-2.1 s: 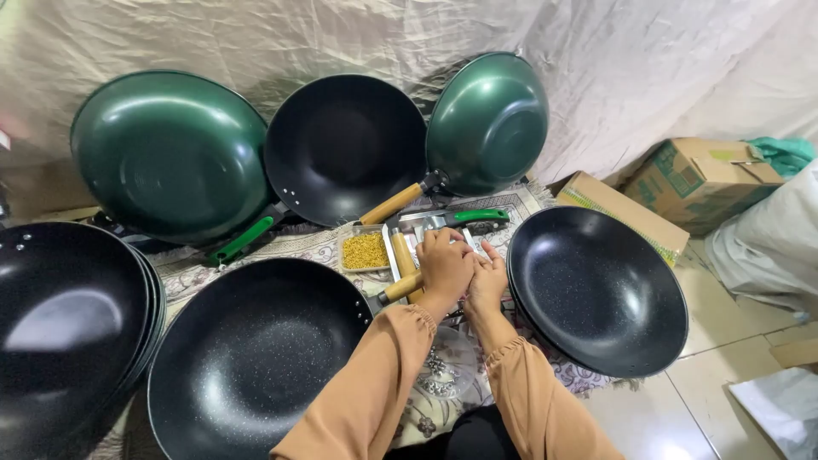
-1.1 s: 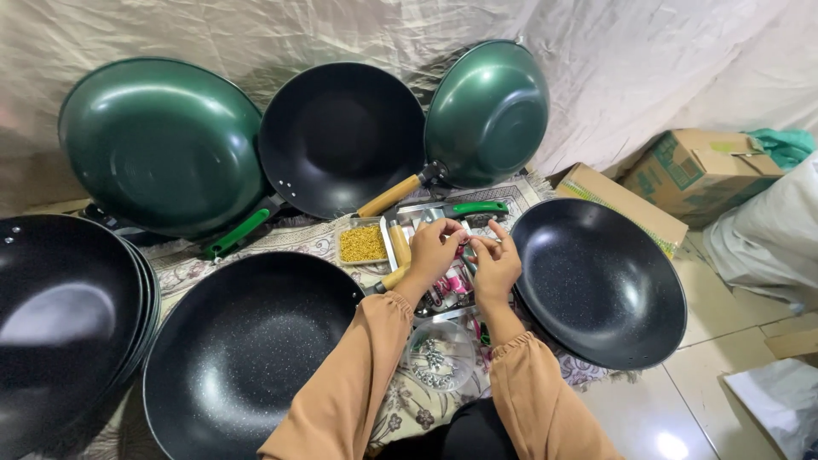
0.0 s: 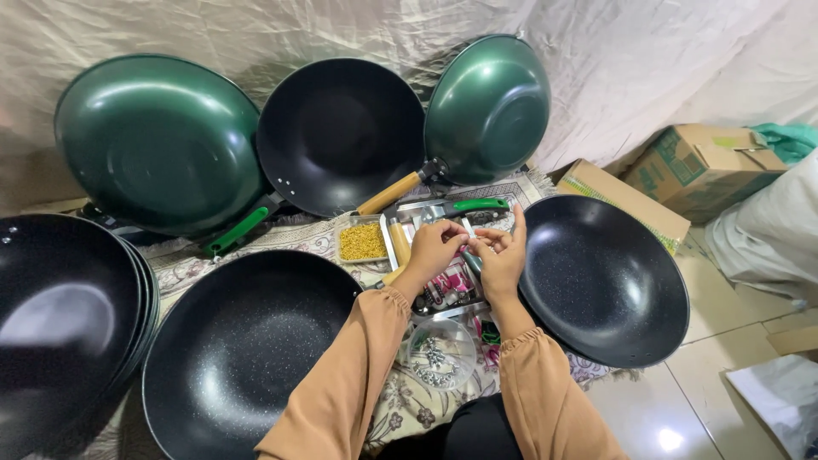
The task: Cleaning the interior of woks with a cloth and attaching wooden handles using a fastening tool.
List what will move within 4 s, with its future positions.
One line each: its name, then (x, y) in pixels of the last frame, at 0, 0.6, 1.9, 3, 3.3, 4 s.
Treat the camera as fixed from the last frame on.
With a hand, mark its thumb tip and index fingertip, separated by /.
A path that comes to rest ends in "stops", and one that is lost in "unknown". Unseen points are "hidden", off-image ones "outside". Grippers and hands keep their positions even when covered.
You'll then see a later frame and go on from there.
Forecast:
left hand: (468, 240)/(466, 237) (467, 238)/(469, 224) stops
right hand: (471, 241)/(521, 207) (478, 237)/(528, 206) (469, 236)/(474, 228) (471, 234)/(472, 234) stops

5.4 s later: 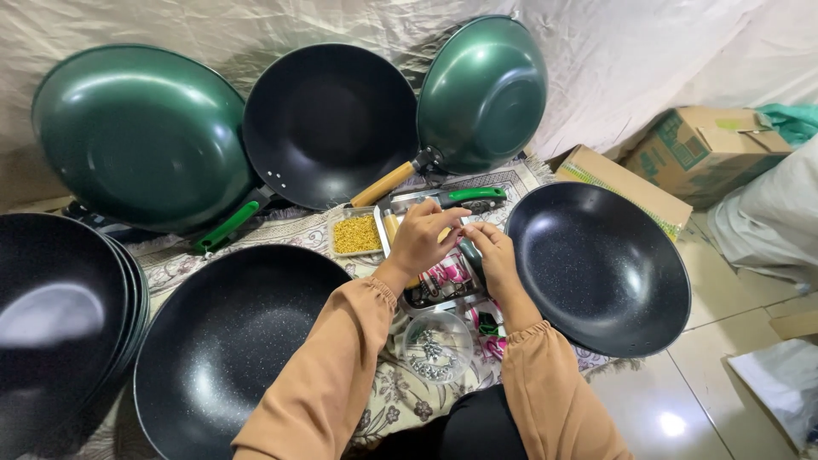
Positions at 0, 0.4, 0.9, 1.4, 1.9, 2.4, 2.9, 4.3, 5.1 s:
left hand: (457, 228)/(469, 212) (457, 227)/(469, 214) (456, 232)/(466, 214) (460, 234)/(462, 212) (460, 235)/(465, 215) (460, 236)/(461, 230) (459, 235)/(456, 235) (455, 227)/(450, 226) (359, 244)/(357, 242)
right hand: (464, 227)/(458, 232) (465, 225)/(461, 233) (462, 228)/(461, 232) (463, 228)/(463, 231) (465, 228)/(465, 231) (468, 228)/(468, 231) (468, 228)/(467, 229) (466, 227)/(467, 231) (400, 233)/(403, 232)

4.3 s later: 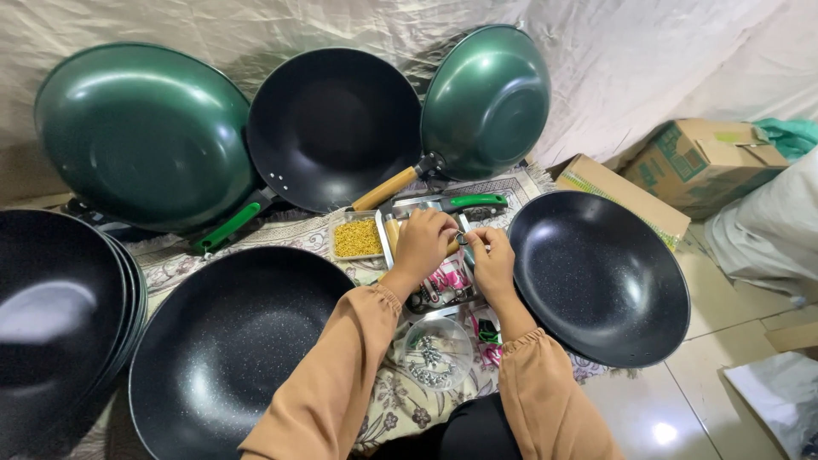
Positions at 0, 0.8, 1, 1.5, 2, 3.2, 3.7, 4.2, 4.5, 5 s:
pale green cloth: hidden (387, 336) (387, 336) (387, 336) (387, 336) (383, 327) (380, 325) (422, 239) (406, 246) (364, 276)
black speckled wok with wooden handle: (247, 355) (247, 355) (247, 355) (247, 355) (247, 355) (243, 389) (238, 398) stops
left hand: (457, 233)/(453, 232) (361, 247)/(359, 245) (359, 248)/(357, 248) (351, 242)/(351, 246) (351, 242)/(351, 247) (372, 297)/(381, 286) (369, 326)/(376, 302) (368, 315)/(359, 275) (366, 310)/(362, 278) (357, 312)/(343, 259)
right hand: (468, 233)/(469, 237) (402, 238)/(405, 237) (377, 248)/(377, 250) (375, 243)/(376, 246) (377, 244)/(375, 245) (384, 352)/(399, 313) (374, 322)/(385, 303) (442, 232)/(458, 212) (411, 264)/(400, 241) (395, 289)/(360, 274)

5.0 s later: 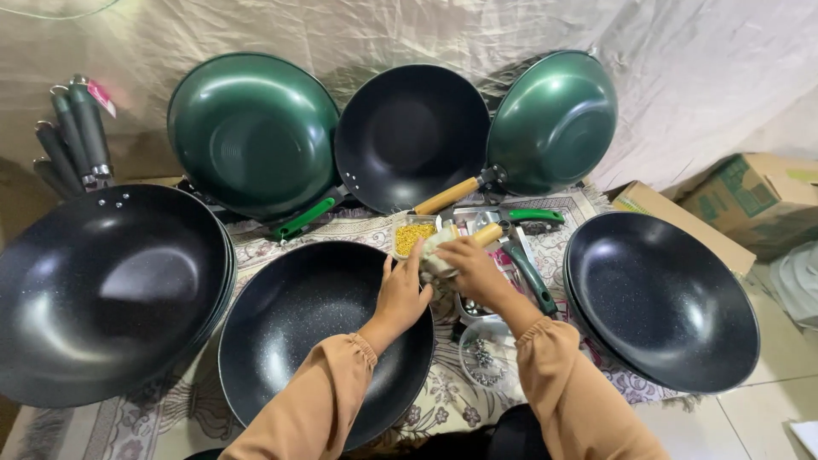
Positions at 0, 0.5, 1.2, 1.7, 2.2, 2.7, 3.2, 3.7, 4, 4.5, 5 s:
pale green cloth: (438, 253) (463, 240) (473, 242) (429, 249) (440, 250) (470, 224) (468, 227) (423, 254) (416, 255) (395, 323) (351, 272)
left hand: (425, 288)/(419, 238) (428, 285)/(423, 239) (456, 265)/(466, 273) (425, 249)/(435, 252) (433, 285)/(424, 267) (433, 280)/(426, 266) (434, 281)/(429, 266) (401, 278)/(422, 229) (402, 270)/(417, 239) (399, 351)/(395, 329) (338, 272)/(344, 269)
right hand: (460, 272)/(432, 253) (477, 260)/(458, 234) (496, 231)/(506, 216) (443, 265)/(429, 237) (432, 282)/(432, 248) (481, 238)/(471, 228) (480, 242)/(467, 230) (425, 286)/(410, 267) (411, 287)/(406, 272) (424, 314)/(386, 275) (446, 283)/(429, 276)

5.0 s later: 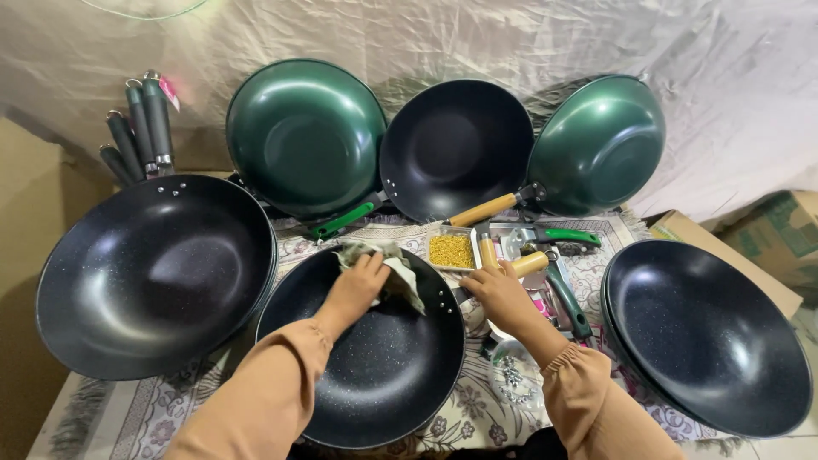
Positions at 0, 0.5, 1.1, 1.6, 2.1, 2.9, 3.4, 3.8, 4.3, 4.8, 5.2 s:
pale green cloth: (387, 275) (335, 327) (389, 391) (430, 319) (340, 277) (299, 334) (407, 358) (403, 286) (333, 267) (307, 331) (332, 393)
left hand: (376, 274)/(382, 271) (327, 334)/(326, 321) (357, 419)/(378, 388) (408, 338)/(419, 316) (347, 282)/(349, 271) (335, 342)/(335, 327) (434, 350)/(429, 351) (403, 290)/(407, 281) (357, 255)/(355, 263) (312, 300)/(313, 301) (338, 394)/(339, 373)

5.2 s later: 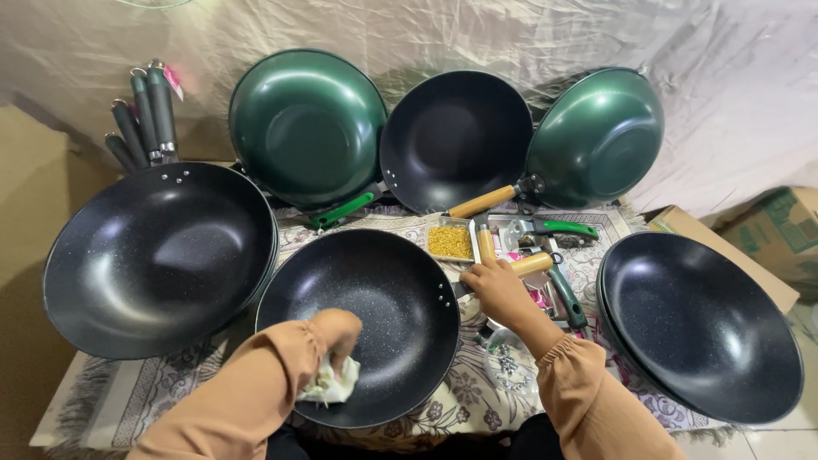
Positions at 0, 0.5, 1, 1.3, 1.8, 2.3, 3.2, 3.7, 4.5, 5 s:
pale green cloth: (329, 378) (403, 355) (364, 266) (321, 323) (414, 343) (330, 269) (416, 372) (408, 378) (424, 305) (385, 328)
left hand: (334, 380)/(336, 360) (406, 345)/(415, 341) (382, 264)/(383, 267) (325, 289)/(325, 291) (428, 330)/(427, 327) (359, 247)/(357, 252) (397, 390)/(410, 351) (407, 373)/(404, 359) (423, 301)/(421, 284) (395, 314)/(399, 308)

